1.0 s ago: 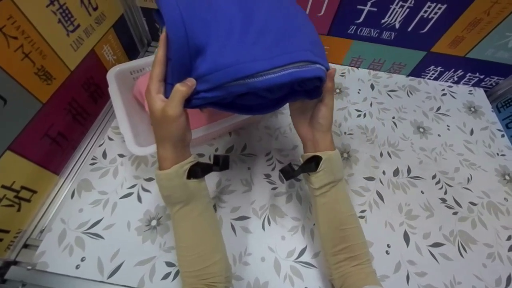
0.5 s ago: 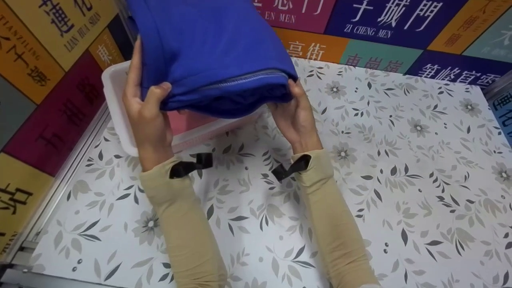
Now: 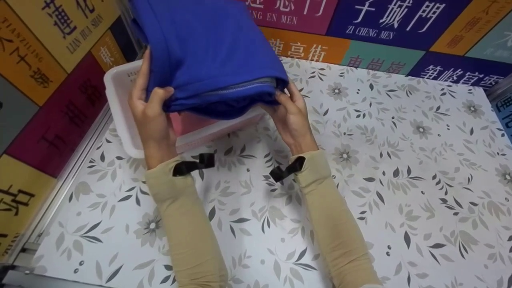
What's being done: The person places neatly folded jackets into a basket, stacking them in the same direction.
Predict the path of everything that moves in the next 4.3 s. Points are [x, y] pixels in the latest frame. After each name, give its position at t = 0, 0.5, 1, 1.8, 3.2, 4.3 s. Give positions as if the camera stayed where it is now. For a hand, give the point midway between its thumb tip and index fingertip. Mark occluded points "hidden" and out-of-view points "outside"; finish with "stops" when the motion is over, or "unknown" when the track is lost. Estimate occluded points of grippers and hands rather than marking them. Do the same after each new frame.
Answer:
folded blue jacket: [210, 56] [202, 60] [201, 69] [203, 79] [197, 79] hidden
left hand: [166, 68] [163, 75] [162, 76] [165, 78] [156, 80] unknown
right hand: [281, 78] [274, 81] [270, 85] [272, 84] [270, 89] unknown

